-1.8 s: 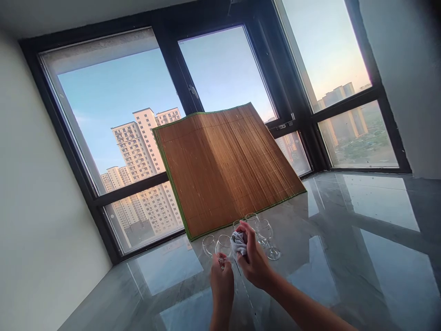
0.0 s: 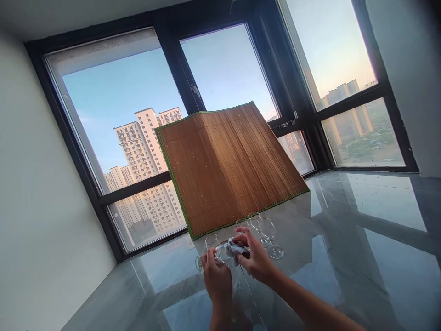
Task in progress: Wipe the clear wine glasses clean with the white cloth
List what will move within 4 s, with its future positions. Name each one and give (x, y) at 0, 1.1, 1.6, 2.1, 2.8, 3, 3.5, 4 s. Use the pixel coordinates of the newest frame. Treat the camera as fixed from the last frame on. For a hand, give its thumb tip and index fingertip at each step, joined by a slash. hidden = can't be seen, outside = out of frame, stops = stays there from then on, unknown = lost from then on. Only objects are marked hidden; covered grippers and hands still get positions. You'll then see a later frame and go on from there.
white cloth: (237, 247) (232, 258) (235, 256) (242, 260) (245, 262) (247, 262) (246, 259) (246, 252)
clear wine glass: (222, 253) (225, 258) (230, 258) (241, 262) (245, 265) (247, 265) (247, 263) (248, 260)
left hand: (215, 262)/(217, 250) (224, 271)/(227, 256) (228, 264)/(231, 257) (250, 267)/(249, 261) (262, 281)/(253, 278) (263, 283)/(254, 276) (265, 279)/(256, 277) (265, 279)/(250, 273)
right hand: (240, 257)/(236, 234) (240, 266)/(227, 242) (236, 261)/(229, 235) (238, 243)/(235, 243) (243, 239)/(238, 250) (244, 234)/(239, 246) (241, 238)/(242, 241) (252, 229)/(248, 231)

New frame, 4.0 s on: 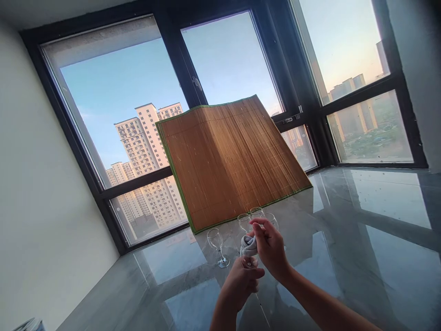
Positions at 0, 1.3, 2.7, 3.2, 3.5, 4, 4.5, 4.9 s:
white cloth: (249, 246) (250, 236) (239, 265) (239, 281) (249, 307) (274, 312) (272, 297) (271, 291)
clear wine glass: (249, 254) (231, 246) (239, 267) hidden hidden hidden hidden hidden
left hand: (267, 272)/(252, 267) (248, 256)/(240, 257) (250, 256)/(249, 248) unknown
right hand: (255, 223)/(250, 225) (258, 221)/(255, 220) (242, 252)/(237, 245) (243, 266)/(233, 264) (244, 286)/(235, 281) (258, 293)/(244, 279) (257, 275)/(249, 267) (257, 268)/(251, 261)

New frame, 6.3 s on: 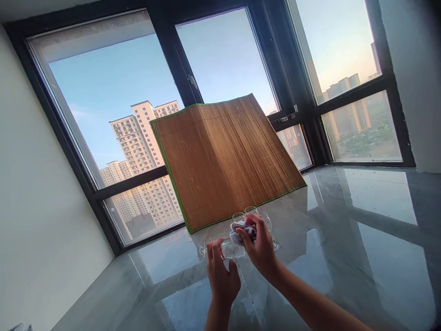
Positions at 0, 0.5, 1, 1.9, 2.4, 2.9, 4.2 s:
white cloth: (243, 233) (223, 237) (227, 239) (232, 248) (235, 250) stops
clear wine glass: (222, 249) (210, 251) (210, 250) (224, 250) (228, 251) stops
left hand: (231, 256)/(226, 242) (220, 252)/(212, 239) (221, 254)/(213, 242) (231, 252)/(228, 241) (242, 252)/(236, 254) (244, 254)/(238, 251) (238, 254)/(237, 250)
right hand: (242, 228)/(245, 216) (234, 249)/(231, 223) (235, 255)/(225, 226) (232, 238)/(226, 230) (241, 235)/(232, 230) (241, 231)/(234, 226) (233, 240)/(233, 231)

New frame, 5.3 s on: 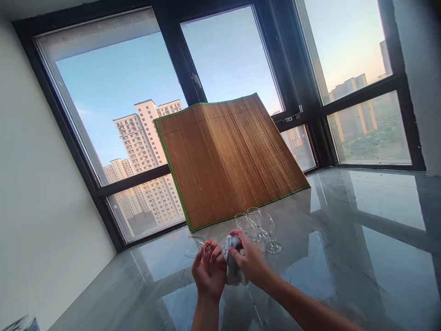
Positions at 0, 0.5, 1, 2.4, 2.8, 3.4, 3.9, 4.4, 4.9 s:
white cloth: (234, 259) (279, 201) hidden (292, 222) (289, 219) stops
clear wine glass: (199, 249) (217, 244) (244, 256) (254, 251) (255, 253) (255, 254) (256, 252) (254, 250) (250, 246)
left hand: (205, 247)/(205, 246) (229, 249)/(227, 246) (262, 266)/(254, 263) (268, 271)/(261, 261) (270, 284)/(258, 257) (266, 272)/(257, 252) (276, 277)/(266, 250) (276, 269)/(263, 242) (269, 257)/(262, 241)
right hand: (232, 248)/(230, 236) (283, 198)/(291, 188) unknown

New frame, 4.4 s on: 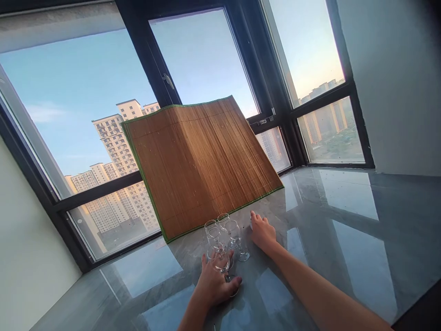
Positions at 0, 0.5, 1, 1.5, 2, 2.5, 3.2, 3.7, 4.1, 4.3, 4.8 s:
clear wine glass: (222, 261) (219, 256) (212, 263) (165, 282) (152, 283) (160, 279) (160, 278) (162, 280) (163, 282) (162, 283) (159, 283)
clear wine glass: (213, 235) (213, 234) (207, 239) (170, 259) (153, 270) (157, 267) (155, 267) stops
clear wine glass: (225, 227) (225, 227) (225, 227) (225, 227) (225, 227) (225, 227) (223, 230) (201, 239) (180, 251) (177, 253) (176, 251)
clear wine glass: (236, 236) (236, 236) (236, 236) (236, 236) (236, 236) (236, 236) (232, 238) (205, 249) (183, 262) (180, 266) (178, 265)
left hand: (241, 281)/(233, 251) (236, 268)/(232, 249) (227, 272)/(225, 256) (185, 290)/(188, 272) (170, 294)/(173, 278) (172, 293)/(174, 276) (173, 295)/(175, 277) (172, 299)/(176, 279) (171, 304)/(178, 281) stops
right hand: (259, 228)/(252, 213) (259, 230)/(251, 213) (259, 229)/(252, 213) (259, 228)/(252, 213) (250, 210)/(248, 204) (246, 213)/(231, 217) (236, 218)/(223, 223) (213, 228)/(202, 234) (192, 239)/(178, 243) (189, 242)/(182, 240) (245, 229)/(240, 214)

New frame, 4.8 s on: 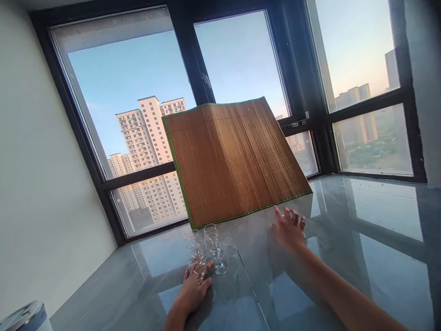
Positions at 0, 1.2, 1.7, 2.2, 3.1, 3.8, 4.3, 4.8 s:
white cloth: (293, 220) (282, 224) (282, 224) (277, 225) (253, 239) (251, 240) (250, 240) (256, 237)
clear wine glass: (196, 261) (181, 269) hidden hidden (239, 243) (247, 245) (247, 245) (238, 241)
left hand: (208, 280)/(213, 263) (195, 281)/(202, 264) unknown
right hand: (279, 224)/(273, 210) (283, 233)/(274, 223) (283, 232)/(273, 217) (277, 234)/(268, 216) (257, 230)/(255, 227) (256, 233)/(254, 227) (258, 231)/(256, 225) (257, 227)/(257, 217)

